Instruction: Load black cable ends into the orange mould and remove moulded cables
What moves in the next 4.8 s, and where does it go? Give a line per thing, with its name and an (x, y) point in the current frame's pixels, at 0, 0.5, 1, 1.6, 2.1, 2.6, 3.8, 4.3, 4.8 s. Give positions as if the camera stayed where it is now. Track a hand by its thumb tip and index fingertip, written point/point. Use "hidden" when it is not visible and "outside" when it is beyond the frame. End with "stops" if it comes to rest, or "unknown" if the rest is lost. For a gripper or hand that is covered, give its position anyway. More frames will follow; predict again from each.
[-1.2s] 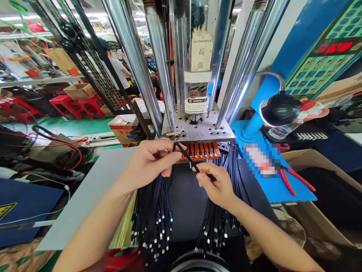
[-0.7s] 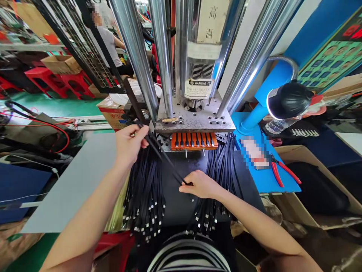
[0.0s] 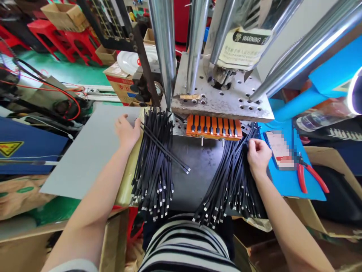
bunch of moulded black cables: (214, 127) (214, 127) (214, 127) (214, 127) (214, 127) (214, 127) (214, 119) (245, 164) (68, 138)
right hand: (251, 142)/(249, 143) (258, 140)/(255, 142) (254, 140)/(251, 142) (253, 141)/(250, 142) (253, 141)/(250, 142) (253, 140)/(250, 142) (256, 99)/(249, 105) (302, 162)/(294, 161) (241, 174)/(238, 168)

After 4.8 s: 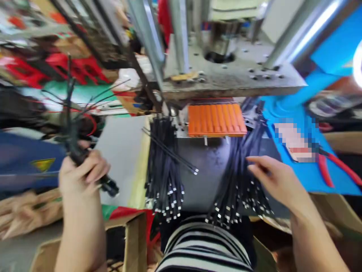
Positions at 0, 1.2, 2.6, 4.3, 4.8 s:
pair of flat black cables: (170, 152) (186, 119) (193, 117) stops
pair of flat black cables: hidden hidden hidden (232, 117) (209, 116)
left hand: (96, 151)/(95, 139) (189, 131)/(193, 131) unknown
right hand: (247, 168)/(243, 162) (192, 104)/(194, 108) (237, 123)/(239, 123) (206, 107)/(207, 112) (211, 107)/(209, 108)

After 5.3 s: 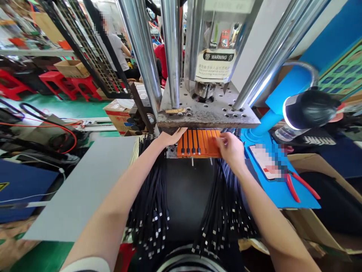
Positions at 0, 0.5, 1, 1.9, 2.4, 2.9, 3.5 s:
pair of flat black cables: hidden hidden (195, 158) (211, 152) (214, 145) (209, 143) (206, 142)
left hand: (181, 129)/(180, 127) (162, 144)/(160, 144) (196, 148)/(193, 152) (209, 154)/(213, 147) (210, 156)/(212, 144) (214, 119)/(210, 115) (165, 148)/(162, 150)
right hand: (217, 139)/(217, 139) (230, 155)/(231, 160) (194, 164)/(196, 175) (206, 132)/(211, 138) (206, 128)/(205, 130) (207, 134)/(211, 136) (225, 156)/(228, 162)

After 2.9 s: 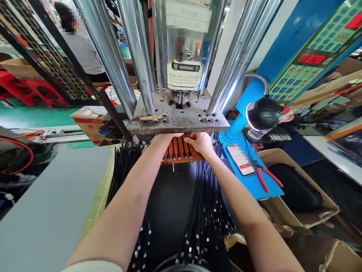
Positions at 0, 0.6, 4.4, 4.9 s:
left hand: (193, 124)/(189, 120) (145, 156)/(142, 158) outside/(139, 271) (144, 267)/(145, 247)
right hand: (187, 139)/(192, 141) (206, 160)/(209, 165) (226, 228)/(231, 229) (239, 222)/(241, 221)

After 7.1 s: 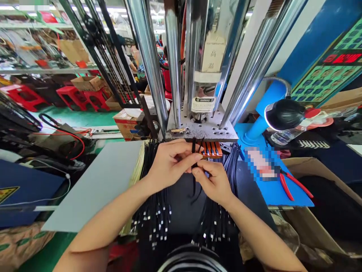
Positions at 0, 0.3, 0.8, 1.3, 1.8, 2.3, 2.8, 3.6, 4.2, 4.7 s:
bunch of moulded black cables: (208, 149) (208, 149) (208, 149) (208, 149) (208, 149) (208, 149) (208, 149) (208, 149) (208, 149) (201, 140)
pair of flat black cables: (195, 166) (172, 164) (164, 164) (170, 159) stops
left hand: (203, 158)/(197, 163) (163, 144)/(156, 149) (146, 151)/(142, 152) (143, 151)/(134, 148) (143, 152)/(135, 149) (142, 152)/(136, 149) (142, 152)/(136, 149) (142, 152)/(136, 149) (171, 150)/(170, 147) (196, 132)/(191, 126)
right hand: (192, 170)/(194, 179) (187, 194)/(198, 199) (225, 159)/(226, 161) (234, 155)/(234, 159) (235, 155)/(235, 161) (235, 155)/(235, 161) (234, 155)/(234, 160) (233, 156)/(233, 161) (220, 150)/(219, 152) (202, 120)/(204, 119)

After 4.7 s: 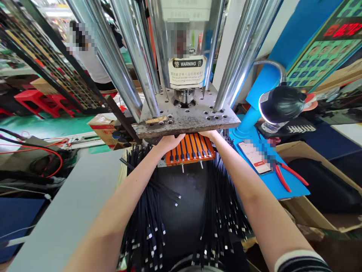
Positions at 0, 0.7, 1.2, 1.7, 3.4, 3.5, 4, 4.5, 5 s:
bunch of moulded black cables: (188, 147) (210, 153) (164, 194) (53, 199) (68, 210) stops
pair of flat black cables: (159, 187) (159, 187) (159, 187) (144, 177) (169, 152) (168, 152) (175, 151) stops
left hand: (184, 133)/(178, 126) (221, 144)/(220, 146) (170, 205)/(176, 194) (86, 189)/(75, 185) (171, 164)/(175, 160) (172, 168)/(177, 159) unknown
right hand: (189, 118)/(192, 116) (227, 139)/(223, 139) (289, 199)/(291, 200) (157, 191)/(158, 184) (176, 130)/(172, 129) (176, 132)/(173, 132) (177, 142)/(178, 143) (213, 148)/(215, 149) (218, 155)/(218, 158)

